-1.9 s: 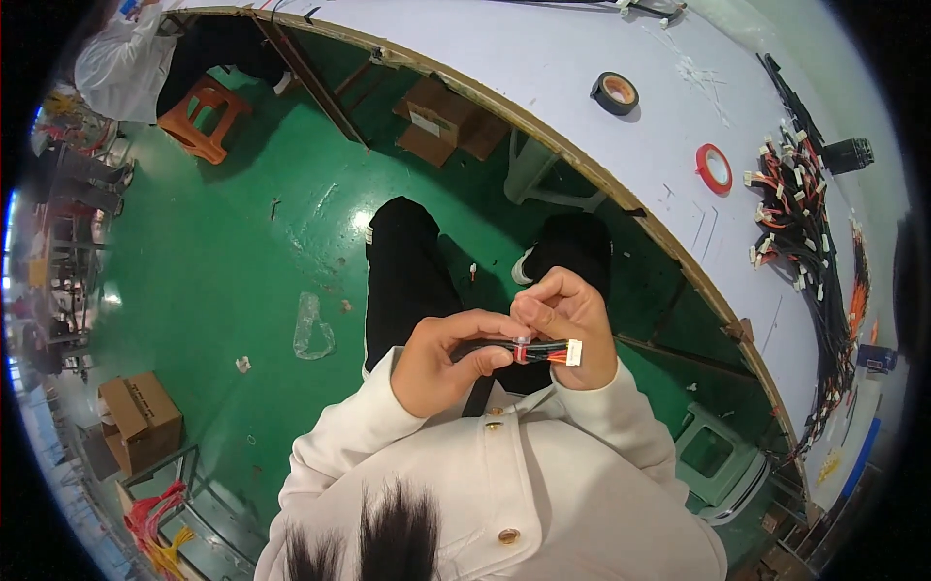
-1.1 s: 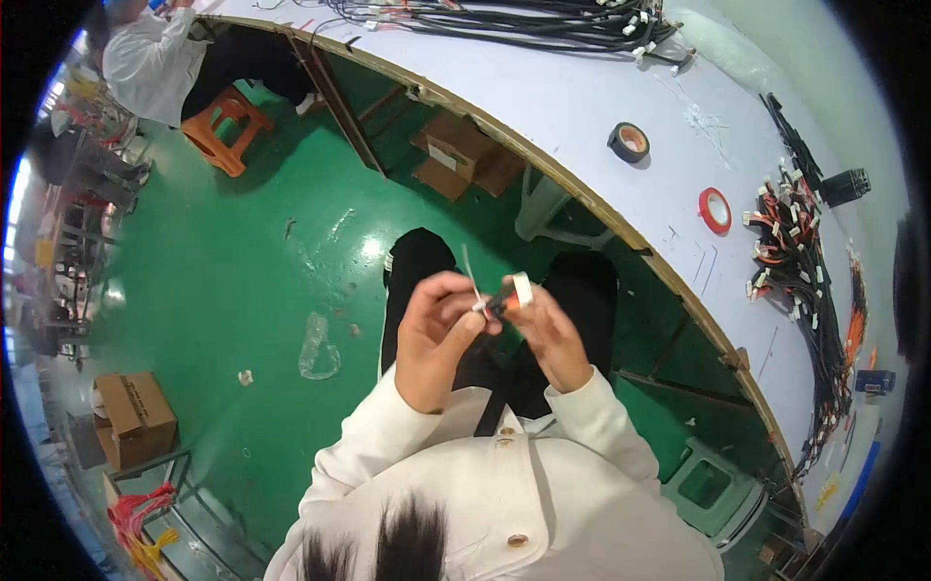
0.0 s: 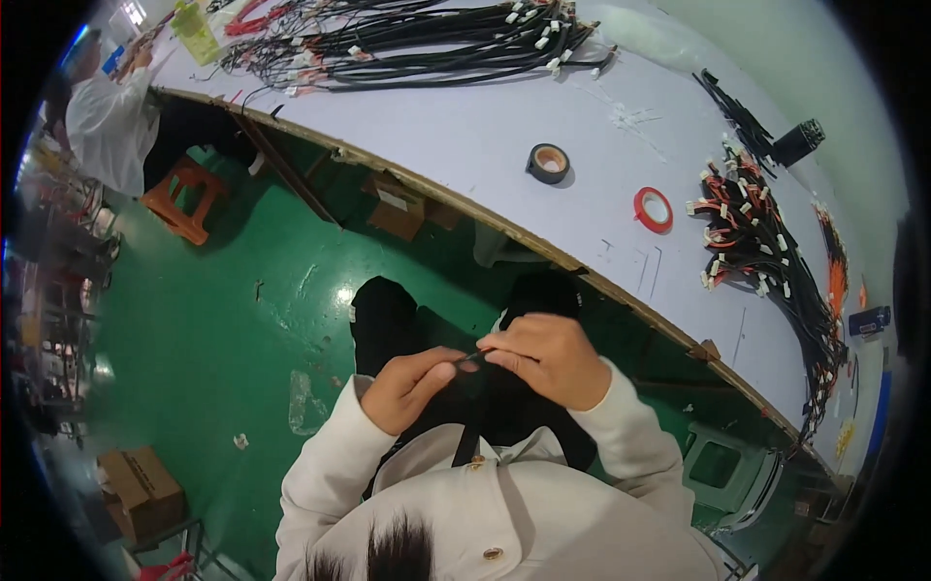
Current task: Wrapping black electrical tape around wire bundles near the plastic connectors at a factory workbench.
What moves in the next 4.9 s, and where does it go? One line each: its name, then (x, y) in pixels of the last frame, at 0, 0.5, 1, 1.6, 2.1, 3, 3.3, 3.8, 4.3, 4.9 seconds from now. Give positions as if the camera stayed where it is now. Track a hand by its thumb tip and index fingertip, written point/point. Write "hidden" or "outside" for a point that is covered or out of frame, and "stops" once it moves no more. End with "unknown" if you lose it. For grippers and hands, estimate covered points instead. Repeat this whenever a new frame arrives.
black wire harness with white connectors: (474, 356) (453, 326) (495, 372) (504, 380) (505, 383) (484, 379) (491, 368) (480, 377) (485, 370) (488, 382)
black electrical tape roll: (547, 163) (547, 163) (488, 375) (478, 377) (484, 389) (479, 347) (478, 342) (484, 393) (472, 350) (513, 407)
left hand: (450, 362)/(464, 361) (430, 356)/(457, 330) (472, 386)/(466, 325) (469, 395)/(465, 334) (468, 393)/(464, 332) (465, 387)/(476, 369) (472, 379)/(471, 388) (461, 382)/(461, 381) (468, 384)/(467, 392) (468, 387)/(471, 382)
right hand: (500, 365)/(496, 342) (552, 220)/(541, 184) (491, 367)/(476, 365) (490, 398)/(467, 357) (495, 412)/(477, 377) (528, 398)/(503, 394) (504, 407)/(501, 354) (480, 421)/(479, 373) (527, 405)/(515, 409) (521, 385)/(481, 396)

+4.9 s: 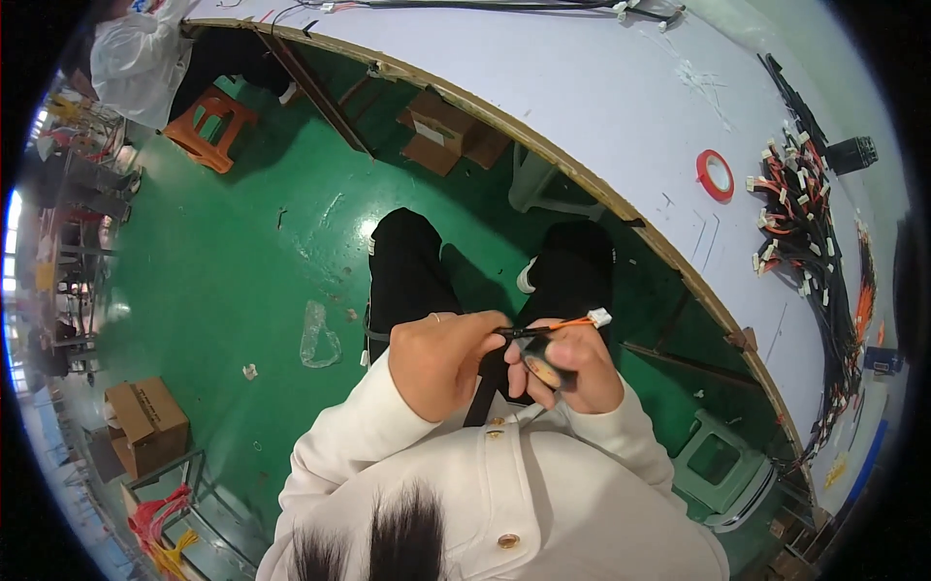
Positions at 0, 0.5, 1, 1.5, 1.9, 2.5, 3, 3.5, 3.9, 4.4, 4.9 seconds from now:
black wire harness with white connectors: (515, 333) (507, 331) (508, 343) (515, 343) (506, 323) (398, 224) (245, 338) (262, 171) (489, 3) hidden hidden
black electrical tape roll: (544, 365) (513, 367) (516, 309) (514, 317) (583, 243) (664, 145) (655, 150) stops
left hand: (496, 336)/(500, 331) (485, 337)/(494, 334) (492, 344)/(499, 341) (496, 344)/(496, 370) (485, 325)/(485, 323) (375, 237)/(390, 248) (59, 299)/(65, 318) unknown
right hand: (555, 341)/(508, 348) (527, 385)/(537, 367) (601, 365)/(589, 363) (517, 364)/(505, 285) (506, 339)/(501, 322) (659, 148)/(663, 150) (525, 195)/(552, 119) (661, 121)/(670, 73) (766, 70)/(756, 51) (828, 244)/(833, 235) (822, 277)/(830, 251)

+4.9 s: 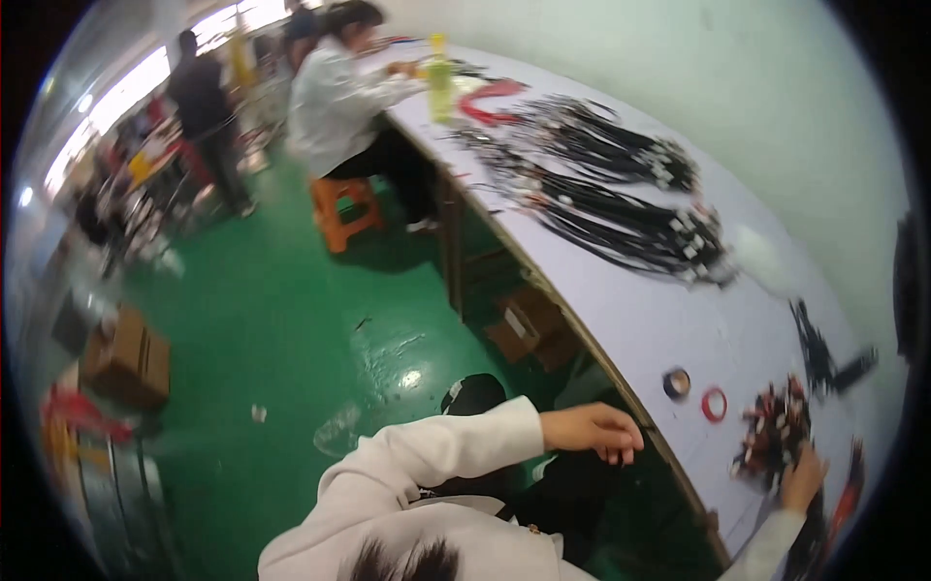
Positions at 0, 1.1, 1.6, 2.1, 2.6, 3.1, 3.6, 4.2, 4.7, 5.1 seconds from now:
black wire harness with white connectors: hidden hidden hidden (819, 466) (825, 466) (679, 515) (446, 423) (422, 414) (388, 403) (374, 378)
left hand: (628, 439)/(636, 446) (597, 437)/(604, 446) (590, 442)/(596, 447) (604, 445)/(609, 452) (596, 442)/(604, 447) (645, 512)/(679, 451) (378, 352)/(398, 345) (337, 336)/(350, 323) (219, 308)/(228, 299) (200, 291)/(204, 284)
right hand: (791, 466)/(801, 443) (824, 425)/(828, 418) (801, 452)/(805, 443) (797, 428)/(806, 421) (836, 445)/(836, 444) (674, 496)/(671, 493) (459, 450)/(456, 417) (474, 446)/(461, 442) (529, 456)/(522, 450) (510, 421)/(510, 418)

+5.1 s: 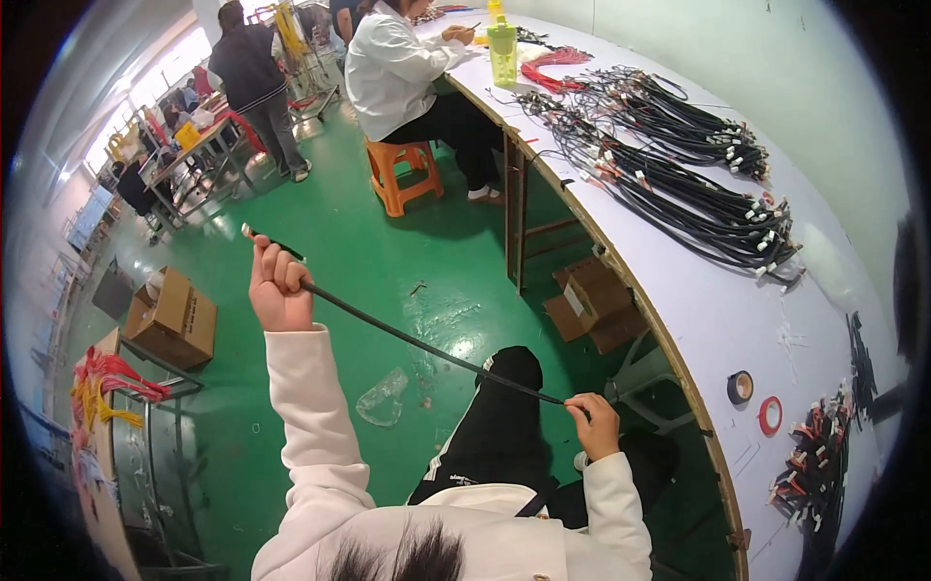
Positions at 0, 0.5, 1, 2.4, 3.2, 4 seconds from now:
black wire harness with white connectors: (436, 350) (502, 382) (494, 382) (613, 414) (611, 434) (609, 437)
left hand: (252, 246)/(256, 240) (404, 260)/(417, 257) (382, 256)/(390, 258) (607, 417)/(610, 422) (605, 436)/(615, 442) (606, 442)/(608, 451)
right hand: (570, 409)/(571, 406) (552, 434)/(554, 429) (544, 439)/(545, 434) (631, 413)/(633, 411) (631, 420)/(620, 429) (639, 426)/(621, 427)

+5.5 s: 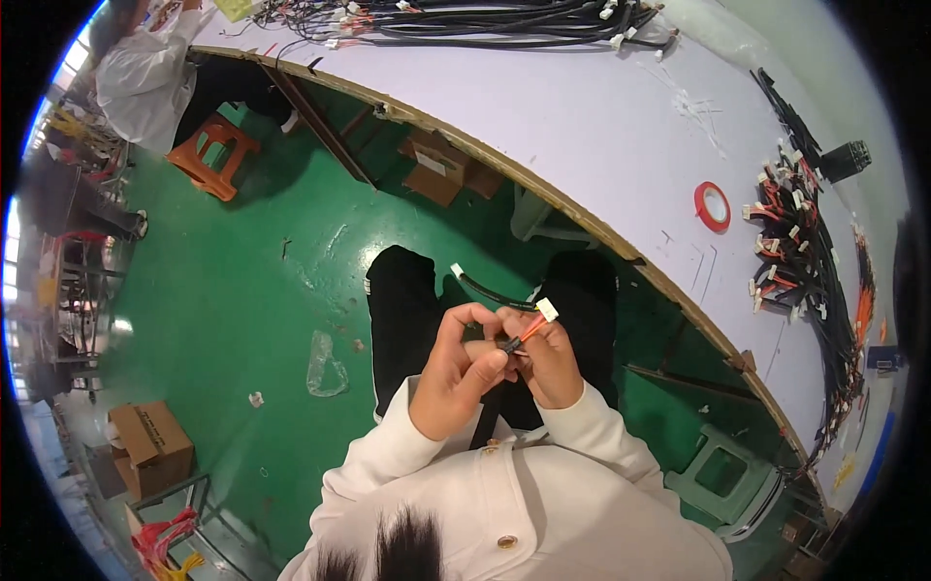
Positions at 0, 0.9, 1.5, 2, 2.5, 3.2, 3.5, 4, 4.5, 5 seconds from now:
black electrical tape roll: (518, 353) (516, 355) (490, 358) (481, 303) (480, 349) (469, 327) (473, 346) (465, 322) (451, 312) (468, 322)
black wire harness with white connectors: (511, 346) (496, 346) (479, 336) (476, 333) (471, 348) (464, 341) (467, 351) (462, 337) (456, 340) (470, 340)
left hand: (505, 352)/(491, 319) (489, 356)/(483, 327) (469, 339)/(479, 327) (472, 349)/(478, 332) (466, 354)/(472, 364) (456, 344)/(463, 360) (455, 356)/(461, 378) (450, 343)/(454, 333) (446, 345)/(459, 350) (450, 343)/(459, 367)
right hand: (517, 329)/(499, 330) (522, 373)/(500, 329) (500, 388)/(494, 321) (539, 353)/(510, 329) (494, 372)/(460, 329) (486, 386)/(478, 356) (481, 371)/(456, 310) (530, 339)/(489, 359) (501, 388)/(491, 380) (470, 352)/(456, 269)

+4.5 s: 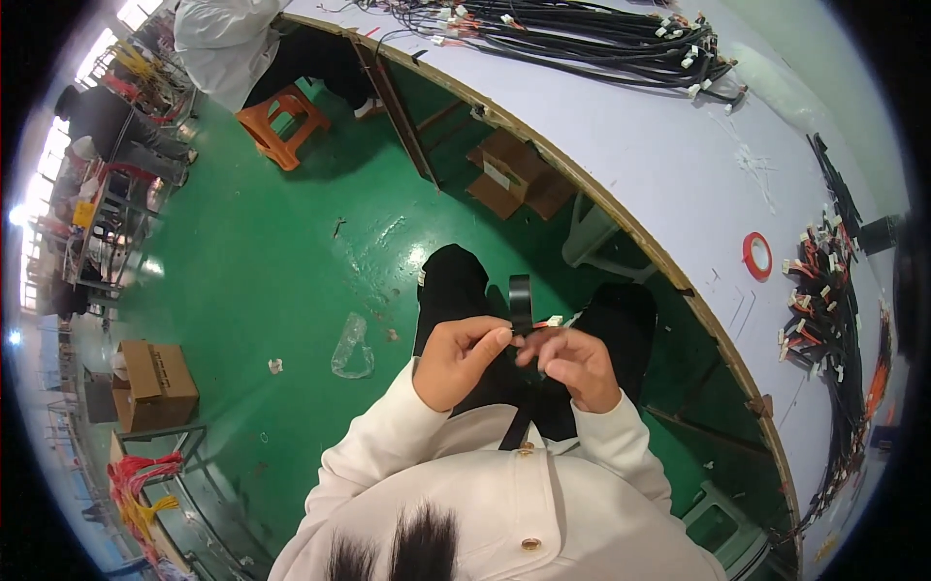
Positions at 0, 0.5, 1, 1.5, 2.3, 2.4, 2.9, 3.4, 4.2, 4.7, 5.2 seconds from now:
black electrical tape roll: (519, 301) (534, 312) (622, 245) (688, 188) (673, 179) stops
black wire harness with white connectors: (515, 330) (528, 332) (528, 316) (465, 274) (504, 294) (504, 297) (537, 303) (566, 325) (564, 326) (530, 304) (516, 309)
left hand: (506, 332)/(514, 341) (509, 331)/(512, 356) (514, 323)/(513, 320) (454, 273)/(484, 271) (507, 305)/(517, 313) (513, 312)/(518, 321) (535, 305)/(550, 329) (557, 333)/(578, 345) (554, 329)/(582, 326) (520, 311)/(548, 309) (511, 307)/(541, 297)
right hand: (547, 383)/(539, 374) (528, 341)/(527, 265) (532, 329)/(530, 319) (686, 187)/(687, 178) (510, 297)/(513, 285) (514, 297)/(514, 286) (547, 300)/(546, 286) (595, 286)/(584, 285) (594, 287)/(582, 282) (598, 290)/(601, 262) (753, 277)/(764, 245)

